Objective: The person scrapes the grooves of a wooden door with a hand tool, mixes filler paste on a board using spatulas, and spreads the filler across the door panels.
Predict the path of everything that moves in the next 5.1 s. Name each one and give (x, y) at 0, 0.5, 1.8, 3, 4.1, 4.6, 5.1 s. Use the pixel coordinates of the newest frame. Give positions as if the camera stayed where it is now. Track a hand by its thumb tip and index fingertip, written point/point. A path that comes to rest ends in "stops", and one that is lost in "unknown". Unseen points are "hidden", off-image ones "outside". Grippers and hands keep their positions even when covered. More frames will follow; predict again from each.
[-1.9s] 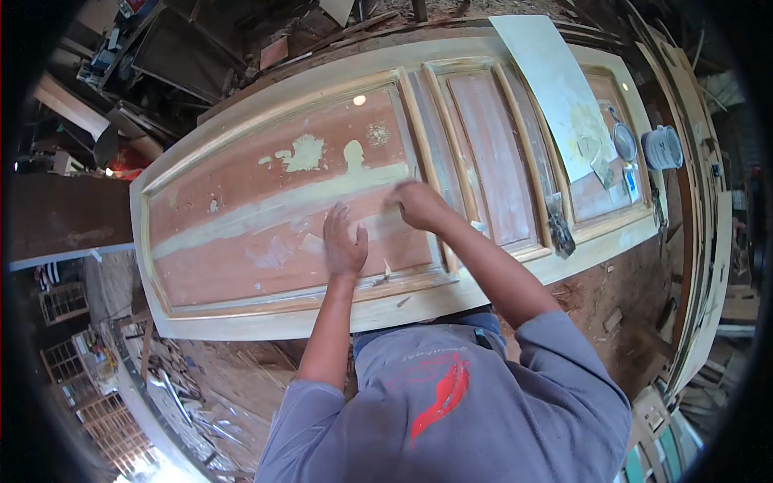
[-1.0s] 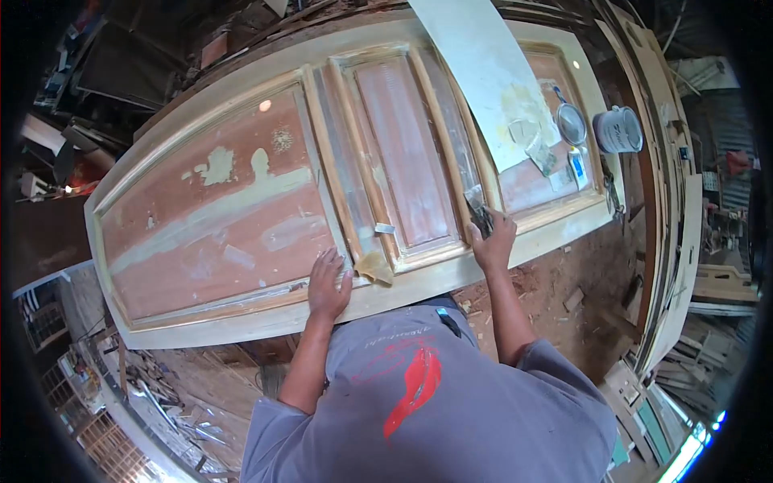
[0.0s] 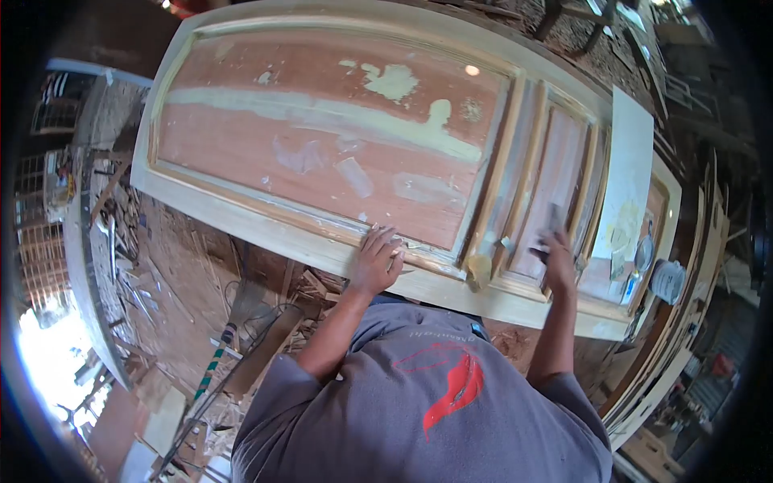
black-handled metal scraper: (552, 229) (305, 201) (342, 171) (425, 186) (447, 176) (449, 186) (453, 227)
left hand: (401, 255)/(399, 241) (297, 214)/(286, 202) (295, 221)/(286, 206) (308, 218)/(300, 205) stops
right hand: (550, 230)/(548, 220) (330, 204)/(329, 194) (370, 175)/(372, 171) (436, 199)/(438, 185) (442, 178)/(459, 185) (446, 190)/(460, 188) (461, 234)/(465, 222)

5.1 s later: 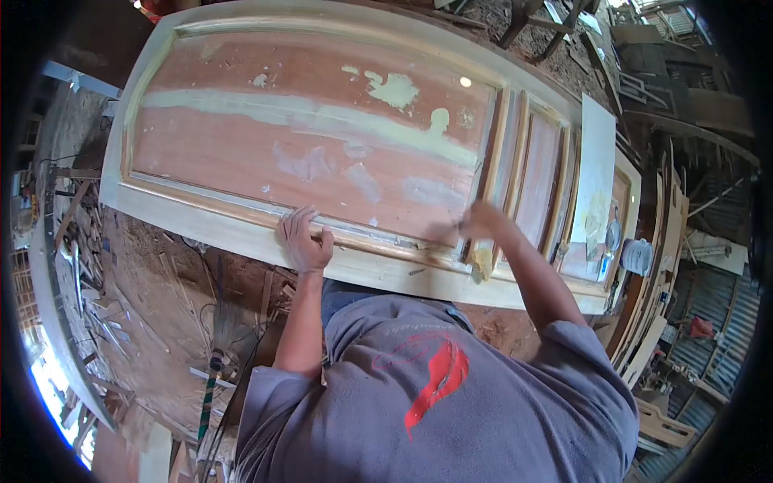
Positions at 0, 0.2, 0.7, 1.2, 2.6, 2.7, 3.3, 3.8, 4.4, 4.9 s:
black-handled metal scraper: (464, 225) (453, 174) (439, 197) (350, 197) (206, 194) (223, 198) (397, 238) (145, 163) (199, 171) (133, 130)
left hand: (327, 225)/(316, 212) (324, 226)/(315, 214) (325, 229)/(314, 213) (292, 225)/(287, 223) (178, 209)/(162, 211) (187, 205)/(166, 201) (256, 248)/(254, 238) (165, 205)/(151, 199) (158, 198)/(145, 194) (160, 199)/(150, 195)
right hand: (467, 230)/(468, 220) (452, 192)/(450, 181) (442, 208)/(438, 194) (361, 207)/(354, 197) (210, 193)/(213, 192) (228, 198)/(229, 195) (404, 245)/(401, 234) (143, 166)/(156, 158) (202, 174)/(202, 170) (135, 131)/(140, 126)

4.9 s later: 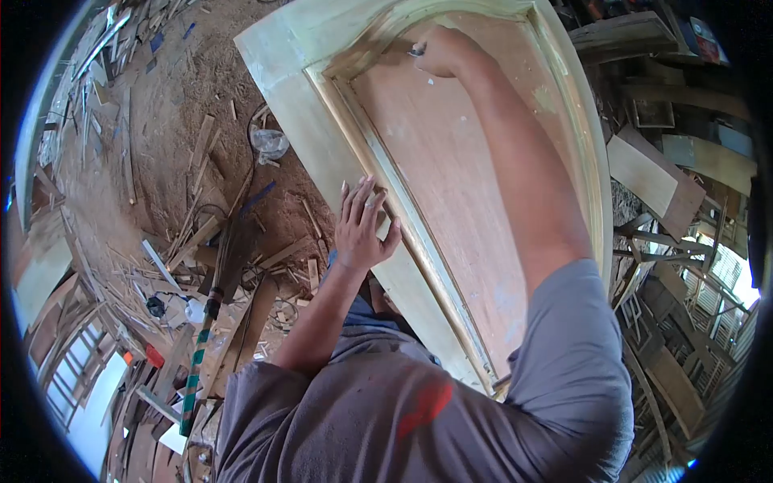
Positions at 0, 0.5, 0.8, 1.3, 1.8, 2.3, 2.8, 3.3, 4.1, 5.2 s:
black-handled metal scraper: (415, 51) (433, 76) (507, 229) (514, 264) (532, 343) (526, 343) (521, 364) (535, 233) (536, 273) (543, 347)
left hand: (395, 219)/(383, 193) (397, 216)/(385, 191) (403, 220)/(390, 195) (410, 227)/(399, 202) (409, 226)/(398, 201) (411, 227)/(399, 204) (490, 283)/(497, 254) (509, 265)/(521, 234) (508, 265)/(520, 235) (502, 295)/(521, 273)
right hand: (419, 61)/(428, 62) (441, 82)/(442, 81) (511, 245)/(506, 226) (519, 278)/(514, 266) (531, 354)/(531, 338) (527, 352)/(525, 341) (522, 370)/(522, 358) (539, 252)/(541, 243) (541, 285)/(537, 274) (544, 354)/(545, 347)

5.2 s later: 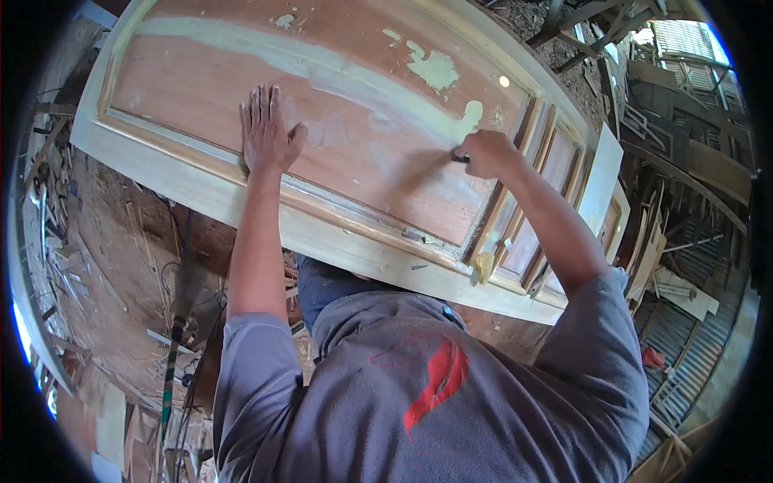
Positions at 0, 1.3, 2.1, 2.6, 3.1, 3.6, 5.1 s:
black-handled metal scraper: (460, 156) (526, 219) (529, 254) (530, 267) (505, 243) (378, 134) (194, 62)
left hand: (298, 125)/(275, 85) (391, 159)/(377, 111) (489, 218)/(496, 176) (471, 263)/(480, 217) (438, 265)/(448, 217) (177, 72)/(165, 51) (111, 72)/(92, 69)
right hand: (471, 163)/(466, 155) (524, 234)/(524, 212) (525, 265)/(530, 245) (535, 269)/(533, 254) (507, 245)/(509, 230) (374, 137)/(385, 121) (186, 65)/(197, 61)

